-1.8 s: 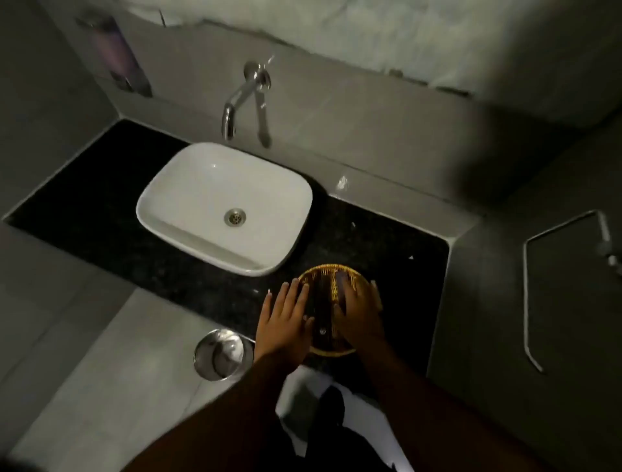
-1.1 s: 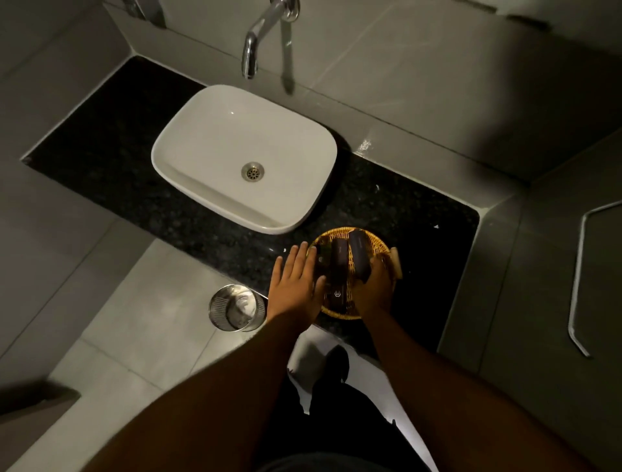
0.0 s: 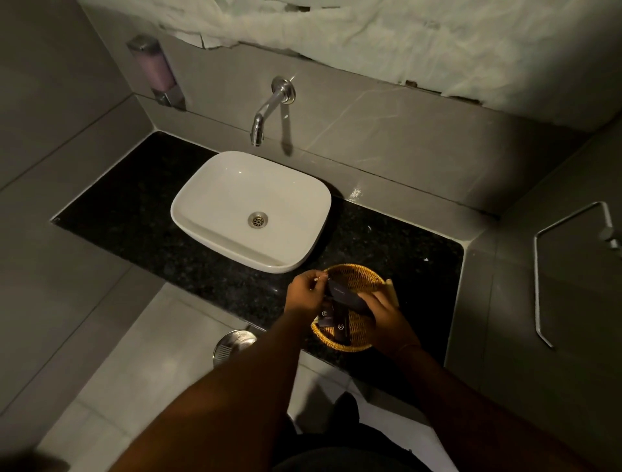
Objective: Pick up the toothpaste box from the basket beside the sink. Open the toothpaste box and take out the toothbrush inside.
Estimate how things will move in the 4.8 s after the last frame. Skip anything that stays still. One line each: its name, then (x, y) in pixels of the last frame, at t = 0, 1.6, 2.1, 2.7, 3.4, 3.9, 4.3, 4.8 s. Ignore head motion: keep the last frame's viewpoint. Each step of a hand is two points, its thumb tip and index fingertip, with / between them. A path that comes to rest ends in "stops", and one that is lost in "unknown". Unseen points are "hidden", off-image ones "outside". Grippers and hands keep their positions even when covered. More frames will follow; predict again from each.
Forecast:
long dark toothpaste box: (348, 297) hidden (296, 267) (317, 257) (347, 242) (347, 242) (312, 219) (316, 218)

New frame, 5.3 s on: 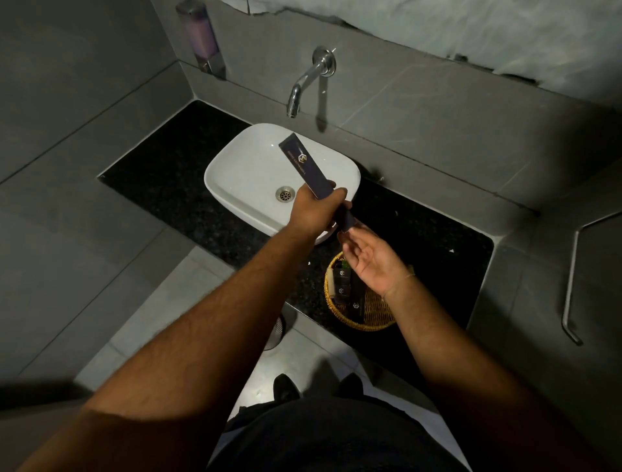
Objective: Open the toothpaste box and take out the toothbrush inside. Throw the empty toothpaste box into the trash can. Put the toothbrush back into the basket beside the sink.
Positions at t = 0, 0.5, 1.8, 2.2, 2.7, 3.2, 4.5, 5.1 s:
long dark toothpaste box: (316, 180) (322, 175) (367, 189) (358, 184) (352, 178) (240, 202) (256, 313) (256, 313)
white toothbrush: hidden hidden hidden hidden (358, 245) (343, 241) (299, 273) (363, 293)
small toothpaste tube: hidden hidden hidden hidden (352, 250) (357, 271) (315, 296) (376, 303)
left hand: (341, 192)/(334, 192) (345, 184)/(336, 180) (372, 224)/(362, 216) (375, 215)/(360, 196) (373, 210)/(359, 196) (265, 204)/(263, 209) (217, 292)/(226, 288) (350, 291)/(357, 291)
right hand: (350, 231)/(346, 223) (349, 228)/(351, 217) (363, 223)/(349, 225) (354, 224)/(338, 226) (357, 229)/(343, 240) (349, 254)/(351, 270) (310, 280)/(311, 296) (365, 283)/(369, 296)

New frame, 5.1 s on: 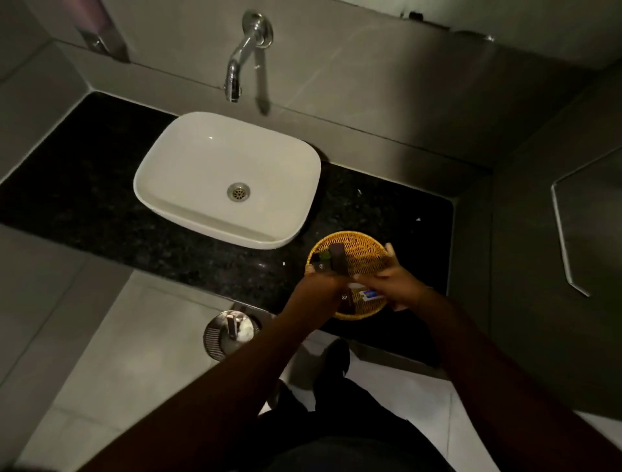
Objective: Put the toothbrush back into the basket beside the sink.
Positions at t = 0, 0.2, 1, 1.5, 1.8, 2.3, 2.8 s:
white toothbrush: (356, 286) (358, 289) (370, 262) (362, 266) (356, 286) (364, 276) (365, 275)
small toothpaste tube: (371, 294) (384, 294) (393, 257) (382, 270) (376, 272) stops
left hand: (343, 288)/(348, 286) (345, 296)/(349, 297) (365, 274)/(363, 275) (355, 267)/(353, 262) (357, 282)/(354, 284) (363, 276)/(365, 276) (356, 263)/(358, 265)
right hand: (357, 276)/(361, 288) (375, 277)/(378, 288) (388, 259)/(388, 263) (385, 271)/(380, 274) (379, 276)/(375, 285) (376, 279)/(376, 282) (381, 281)/(384, 289)

